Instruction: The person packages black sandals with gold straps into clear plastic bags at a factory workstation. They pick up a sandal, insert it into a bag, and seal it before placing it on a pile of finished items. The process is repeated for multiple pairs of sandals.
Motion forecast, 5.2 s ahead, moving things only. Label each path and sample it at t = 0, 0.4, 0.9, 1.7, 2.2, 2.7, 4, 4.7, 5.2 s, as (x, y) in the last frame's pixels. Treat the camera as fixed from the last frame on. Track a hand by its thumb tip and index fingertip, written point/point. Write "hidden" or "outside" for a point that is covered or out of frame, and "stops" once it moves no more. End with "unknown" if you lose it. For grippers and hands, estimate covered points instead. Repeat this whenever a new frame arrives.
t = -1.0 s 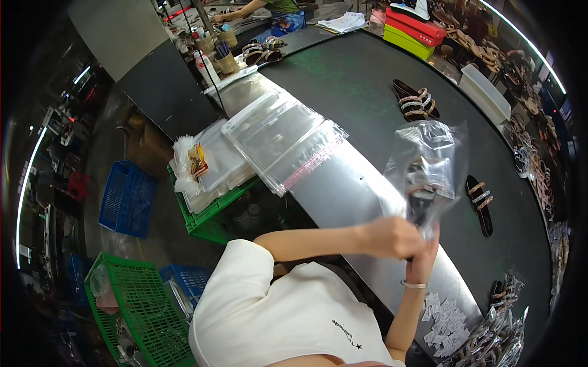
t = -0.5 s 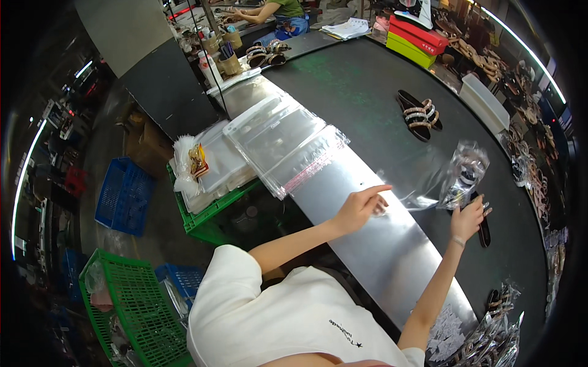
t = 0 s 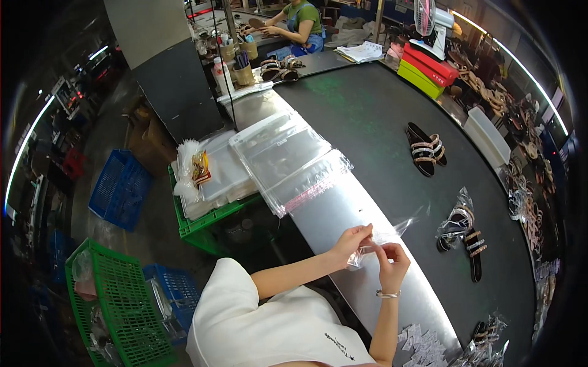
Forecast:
clear plastic bag: (381, 240) (372, 246) (352, 207) (347, 214) (343, 210) (341, 224) (392, 231) (353, 221) (343, 211)
black sandal with gold straps: (430, 144) (430, 144) (430, 144) (436, 150) (463, 179) (402, 267) (391, 237) (358, 228) (345, 224)
black sandal with gold straps: (420, 152) (420, 152) (420, 152) (420, 152) (420, 152) (420, 152) (420, 152) (445, 210) (397, 270)
left hand: (369, 224)/(369, 234) (370, 235)/(364, 245) (355, 247)/(352, 247) (354, 254)/(351, 253) (351, 223)/(353, 229) (350, 219)/(357, 223) (376, 237)/(375, 217) (350, 234)/(353, 227) (339, 219)/(347, 219)
right hand: (378, 247)/(383, 247) (395, 242)/(397, 243) (430, 205)/(436, 203) (435, 167)/(441, 173) (482, 178)/(485, 176) (385, 289)/(422, 266) (387, 262)/(395, 247) (430, 227)/(441, 221) (416, 322)/(422, 320)

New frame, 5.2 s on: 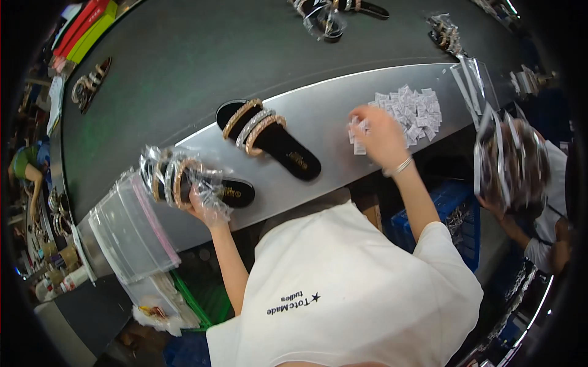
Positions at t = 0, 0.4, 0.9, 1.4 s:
clear plastic bag: (182, 181) (195, 160) (199, 171) (199, 171)
black sandal with gold straps: (196, 183) (209, 170) (213, 178) (213, 178)
small white packet: hidden (356, 130) (303, 178) (285, 224)
left hand: (191, 187)/(194, 174) (202, 174)/(197, 167) (352, 337)/(388, 320) outside/(404, 365)
right hand: (354, 128)/(356, 116) (359, 131)/(362, 122) (301, 184)/(303, 177) (288, 230)/(285, 223)

